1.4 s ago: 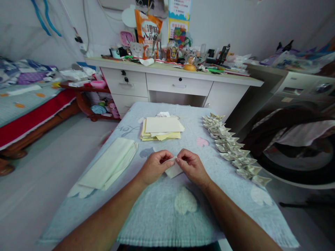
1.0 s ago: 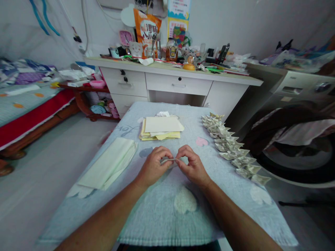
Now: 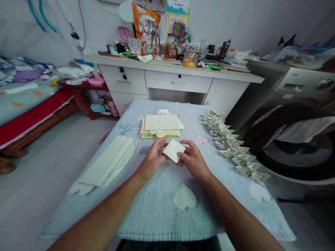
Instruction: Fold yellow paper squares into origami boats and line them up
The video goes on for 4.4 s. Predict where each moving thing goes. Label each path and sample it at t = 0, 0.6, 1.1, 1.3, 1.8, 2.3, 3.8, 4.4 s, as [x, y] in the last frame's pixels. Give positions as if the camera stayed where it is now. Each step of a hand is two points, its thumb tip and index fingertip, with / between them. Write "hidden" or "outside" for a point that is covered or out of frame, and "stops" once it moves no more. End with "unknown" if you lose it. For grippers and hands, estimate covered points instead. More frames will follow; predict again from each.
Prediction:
folded pale yellow paper: [174, 151] [174, 154] [173, 154] [175, 154] [178, 151] [174, 159] stops
left hand: [167, 157]/[168, 142] [173, 156]/[170, 148] [175, 159]/[171, 147] [174, 158]/[173, 148] [176, 164]/[175, 149] [169, 156]/[171, 151] [174, 152]/[174, 152] [174, 153]/[174, 154]
right hand: [177, 153]/[181, 144] [176, 158]/[177, 148] [173, 163]/[173, 157] [175, 161]/[175, 160] [176, 156]/[178, 156] [179, 153]/[181, 148] [177, 156]/[176, 151] [178, 156]/[175, 152]

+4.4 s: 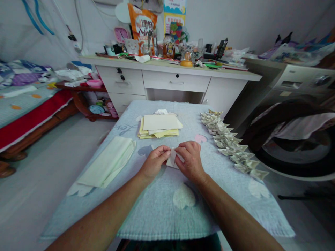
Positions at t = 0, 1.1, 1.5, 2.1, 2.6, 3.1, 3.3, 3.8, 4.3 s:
left hand: [173, 152]/[172, 153] [173, 153]/[175, 150] [173, 154]/[175, 151] [172, 153]/[174, 152] [171, 153]/[173, 153] [172, 156]/[172, 154] [172, 157]/[172, 154] [173, 156]/[172, 151] [176, 158]/[175, 159]

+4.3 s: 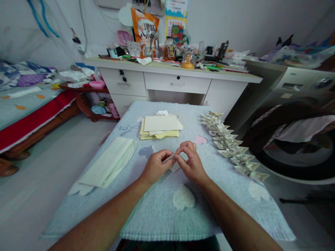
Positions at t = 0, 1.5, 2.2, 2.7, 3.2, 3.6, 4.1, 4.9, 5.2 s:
left hand: [176, 159]/[175, 160] [173, 160]/[172, 164] [174, 161]/[172, 164] [175, 159]/[174, 157] [173, 156]/[172, 160] [171, 154]/[170, 159] [172, 155]/[170, 157] [170, 154]/[168, 159] [167, 150]/[165, 155]
right hand: [176, 155]/[176, 156] [175, 158]/[174, 158] [180, 152]/[179, 154] [176, 155]/[178, 158] [172, 157]/[175, 162] [173, 160]/[174, 161] [173, 157]/[177, 162] [173, 158]/[175, 163] [176, 156]/[179, 161]

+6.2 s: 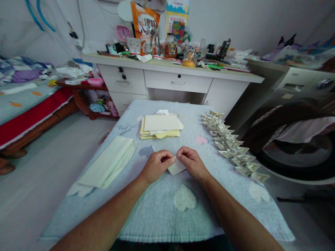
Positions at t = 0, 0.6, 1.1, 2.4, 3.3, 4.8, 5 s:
folded pale yellow paper: [176, 166] [173, 154] [173, 157] [171, 159] [169, 158] [175, 166] [174, 162]
left hand: [175, 159]/[174, 163] [172, 154]/[167, 145] [169, 154]/[170, 151] [173, 156]/[175, 152] [170, 156]/[172, 151] [173, 159]/[174, 163] [172, 157]/[173, 159]
right hand: [177, 154]/[178, 159] [179, 152]/[183, 146] [179, 154]/[179, 153] [173, 163]/[169, 161] [172, 163]/[167, 163] [177, 160]/[175, 161] [178, 159]/[175, 153]

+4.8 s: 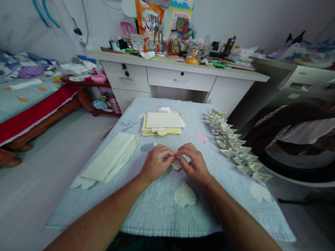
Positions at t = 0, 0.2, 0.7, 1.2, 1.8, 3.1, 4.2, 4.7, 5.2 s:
left hand: [174, 156]/[175, 160] [173, 154]/[174, 156] [171, 159]/[176, 159] [173, 164]/[176, 167] [172, 160]/[175, 161] [171, 163]/[173, 164] [174, 159]/[172, 161] [173, 158]/[169, 161] [172, 156]/[170, 160]
right hand: [179, 157]/[176, 158] [180, 156]/[177, 150] [185, 158]/[180, 157] [185, 161]/[180, 162] [184, 165]/[180, 159] [181, 164]/[176, 163] [184, 161]/[185, 161] [184, 158]/[185, 161] [182, 158]/[184, 160]

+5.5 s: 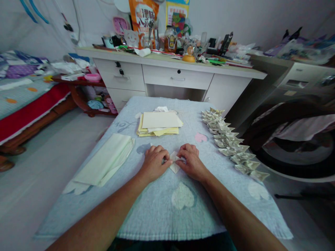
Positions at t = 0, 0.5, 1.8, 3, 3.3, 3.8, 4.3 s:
left hand: [171, 160]/[168, 161] [170, 160]/[169, 162] [169, 159]/[167, 162] [164, 153]/[167, 154] [174, 161]/[178, 162] [176, 161]/[177, 162] [175, 161]/[176, 156]
right hand: [177, 162]/[177, 159] [177, 160]/[177, 162] [179, 158]/[182, 162] [178, 158]/[183, 161] [178, 158]/[183, 162] [184, 159]/[186, 162] [182, 160]/[184, 159]

